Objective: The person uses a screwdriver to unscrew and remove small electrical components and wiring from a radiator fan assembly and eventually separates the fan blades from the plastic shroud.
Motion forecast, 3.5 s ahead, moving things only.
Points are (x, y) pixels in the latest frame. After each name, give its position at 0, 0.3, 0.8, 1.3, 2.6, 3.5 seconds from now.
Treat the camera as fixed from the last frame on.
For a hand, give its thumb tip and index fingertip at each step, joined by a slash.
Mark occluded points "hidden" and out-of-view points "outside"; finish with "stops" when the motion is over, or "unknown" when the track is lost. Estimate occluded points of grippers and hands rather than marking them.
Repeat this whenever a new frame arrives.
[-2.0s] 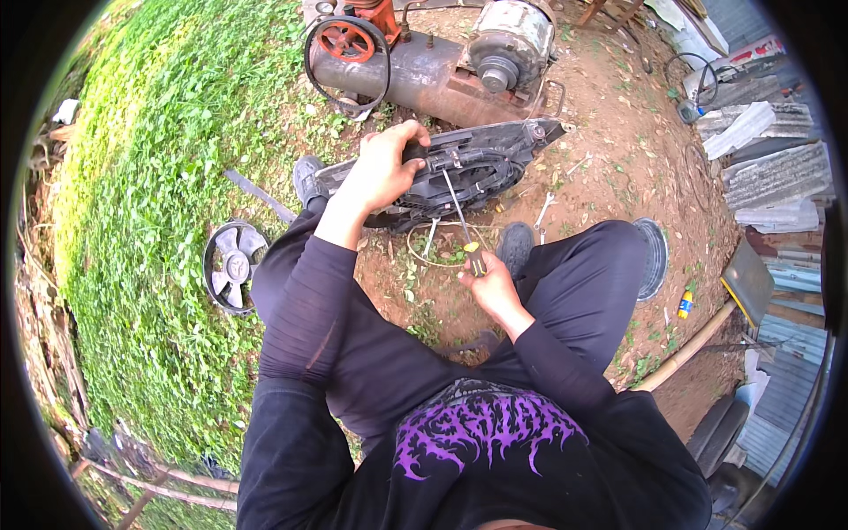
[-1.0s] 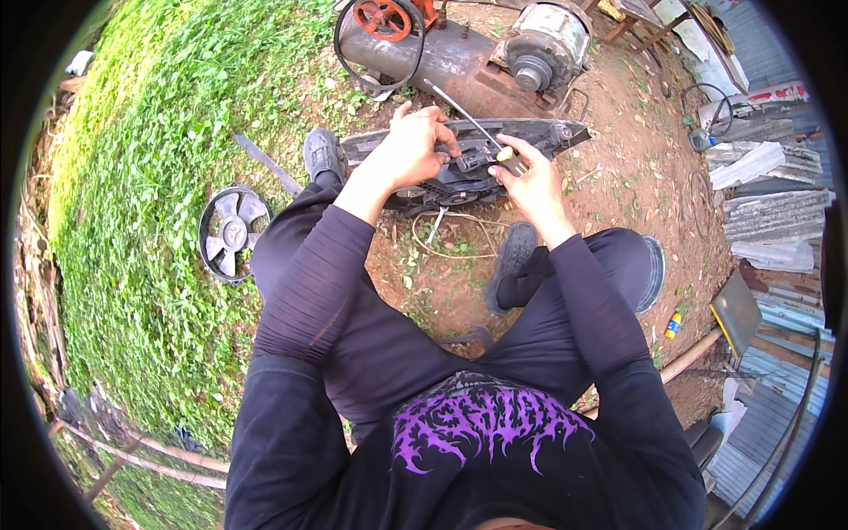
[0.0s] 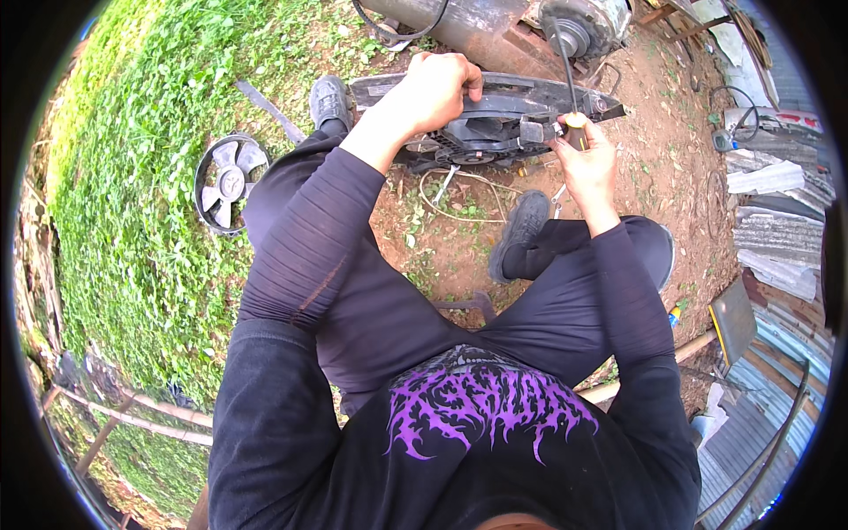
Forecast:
long screwdriver with yellow and black handle: (572, 99) (555, 112) (509, 113) (499, 106) (585, 107) (572, 101)
small black box-shaped electrical module: (534, 132) (523, 149) (502, 141) (501, 143) (513, 147) (533, 154)
left hand: (456, 91)/(468, 90) (457, 92)/(470, 92) (422, 74)/(445, 66) (484, 123)/(506, 130) (491, 126)/(515, 132) (486, 145)/(471, 141)
right hand: (553, 139)/(554, 120) (548, 154)/(549, 135) (529, 146)/(531, 128) (530, 137)/(532, 115) (521, 137)/(531, 129) (531, 143)/(548, 132)

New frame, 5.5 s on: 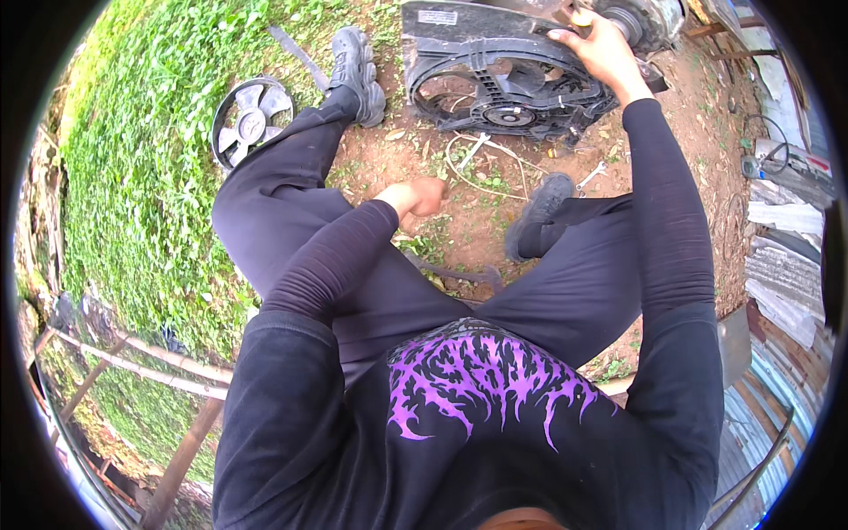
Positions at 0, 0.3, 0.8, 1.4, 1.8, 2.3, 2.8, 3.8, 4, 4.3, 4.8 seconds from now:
long screwdriver with yellow and black handle: (579, 13) (577, 16) (573, 23) (630, 38) (630, 16) outside (687, 45) (680, 82) stops
black plastic radiator fan shroud: (510, 77) (515, 74) (504, 76) (515, 71) (520, 56) (512, 37) (528, 34) (544, 42) (545, 39) (543, 43) (538, 41)
small black box-shaped electrical module: hidden hidden (572, 134) (581, 148) hidden hidden hidden (516, 71) (524, 48) (534, 30) (514, 50)
left hand: (433, 206)/(445, 194) (438, 197)/(460, 176) (422, 33)/(381, 26) (443, 7)/(433, 10) outside (418, 8)/(416, 8) (469, 46)/(449, 32) (560, 52)/(546, 65) (566, 36)/(558, 48) (566, 18)/(555, 28) (557, 35)/(547, 43)
right hand: (555, 32)/(568, 18) (554, 32)/(574, 27) (551, 50)/(566, 31) (595, 67)/(613, 61) (583, 36)/(602, 35) (566, 2)/outside (639, 34)/(648, 44) (652, 80)/(650, 68) stops

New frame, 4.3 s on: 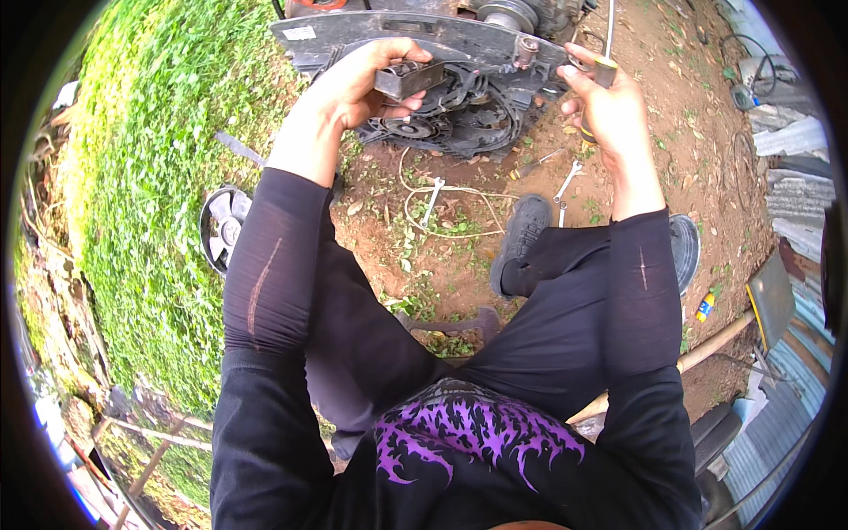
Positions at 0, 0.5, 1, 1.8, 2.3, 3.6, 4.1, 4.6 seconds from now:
long screwdriver with yellow and black handle: (608, 50) (603, 50) (586, 48) (561, 102) (559, 82) (582, 68) (589, 63) (590, 62)
black plastic radiator fan shroud: (435, 82) (430, 80) (428, 77) (420, 130) (433, 105) (421, 93) (417, 97) (420, 89)
small black box-shaped electrical module: (408, 79) (404, 107) hidden hidden hidden hidden hidden hidden
round electrical connector on black cable: (526, 50) (527, 52) (527, 53) (495, 140) (502, 107) (511, 79) (519, 77) (525, 72)
left hand: (425, 54)/(425, 68) (429, 77)/(429, 87) (446, 103)/(425, 79) (488, 156)/(494, 126) (500, 125)/(507, 100) (493, 108)/(488, 82) (503, 110)/(495, 89) (516, 97)/(505, 81)
right hand: (566, 70)/(568, 49) (563, 72)/(567, 48) (563, 66)/(571, 56) (539, 149)/(549, 136) (545, 125)/(551, 127) (555, 81)/(558, 84) (561, 78)/(563, 78) (563, 80)/(567, 77)

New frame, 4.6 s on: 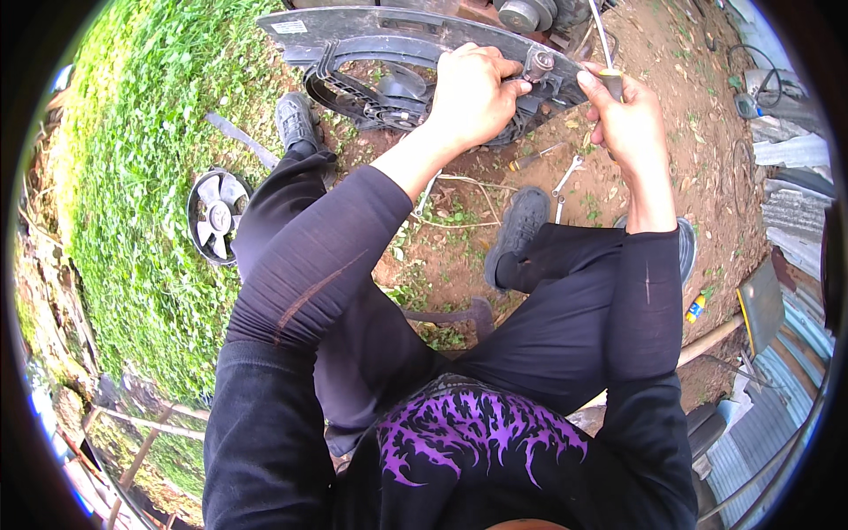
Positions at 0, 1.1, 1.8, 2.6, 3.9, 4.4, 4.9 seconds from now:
long screwdriver with yellow and black handle: (608, 60) (609, 61) (607, 59) (608, 58) (616, 76) (576, 78) (579, 72)
left hand: (528, 88)/(518, 71) (528, 91)/(520, 73) (526, 94)/(514, 77) (525, 81)/(517, 75) (513, 78)/(510, 68) (519, 79)/(513, 69) (521, 78)/(511, 69)
right hand: (579, 75)/(582, 72) (581, 78)/(582, 74) (581, 76)/(581, 73) (581, 75)/(581, 70) (573, 90)/(583, 92) (531, 94)/(552, 99) (532, 86)/(547, 86)

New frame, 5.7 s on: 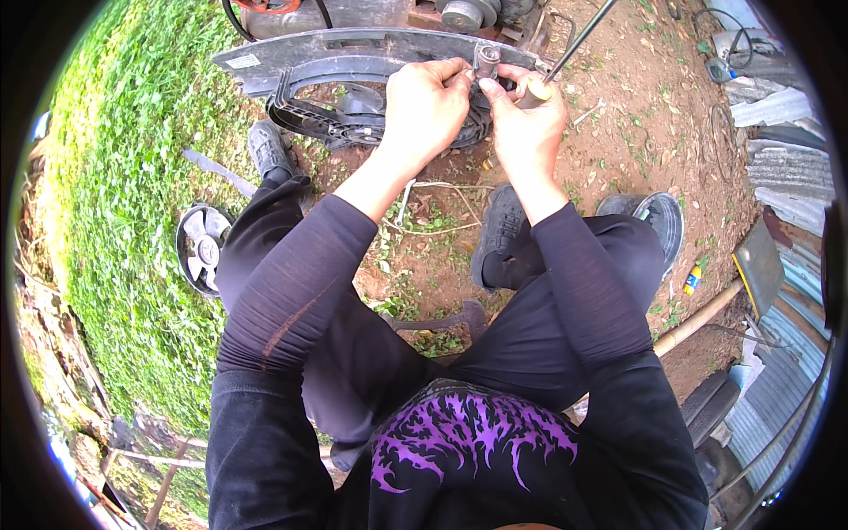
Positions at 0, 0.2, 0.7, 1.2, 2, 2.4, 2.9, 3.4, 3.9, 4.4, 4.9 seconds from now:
long screwdriver with yellow and black handle: (554, 72) (555, 75) (564, 88) (567, 93) (566, 104) (549, 82) (560, 87) (569, 88) (579, 106) (611, 95) (556, 58)
left hand: (472, 75)/(463, 62) (468, 76)/(462, 68) (470, 76)/(461, 64) (463, 81)/(461, 76) (467, 83)/(463, 72) (461, 95)/(461, 84) (457, 106)/(473, 85) (452, 97)/(466, 73) (457, 100)/(465, 68) (473, 103)/(460, 89) (479, 103)/(471, 79)
right hand: (484, 84)/(500, 74) (485, 85)/(499, 79) (501, 77)/(527, 88) (499, 87)/(527, 100) (498, 97)/(522, 105) (472, 92)/(502, 93) (485, 88)/(513, 96) (497, 87)/(528, 95) (517, 101)/(536, 108) (540, 84)/(563, 101) (506, 97)/(541, 96)

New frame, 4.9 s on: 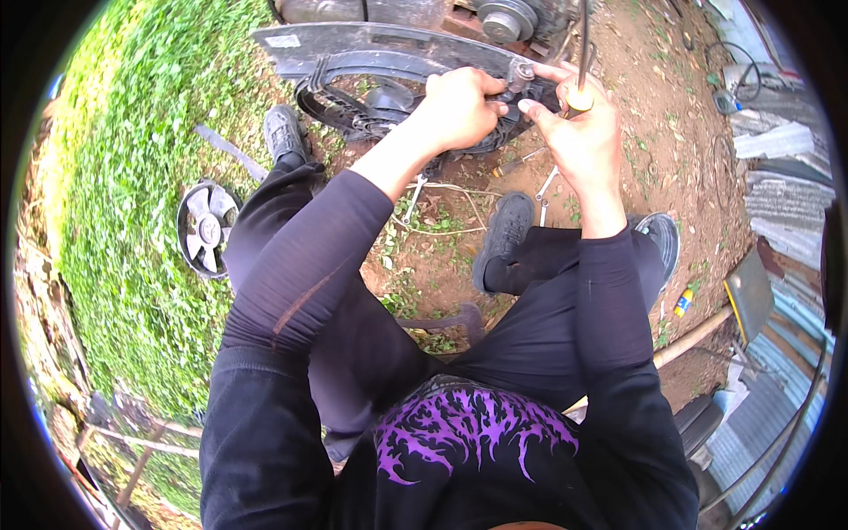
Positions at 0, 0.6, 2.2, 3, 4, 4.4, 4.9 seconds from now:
long screwdriver with yellow and black handle: (582, 77) (593, 56) (590, 48) (575, 59) (583, 69) (612, 87) (598, 58)
round electrical connector on black cable: (521, 74) (521, 72) (520, 77) (519, 76) (520, 89) (521, 177) hidden
left hand: (505, 110)/(499, 87) (508, 108)/(504, 85) (504, 115)/(498, 92) (496, 95)/(486, 43) (495, 98)/(490, 51) (502, 94)/(495, 51) (507, 170)/(530, 150)
right hand: (532, 107)/(565, 109) (523, 79)/(561, 88) (531, 89)/(566, 89) (522, 97)/(553, 94) (531, 105)/(554, 101) (553, 105)/(569, 115) (545, 94)/(568, 94)

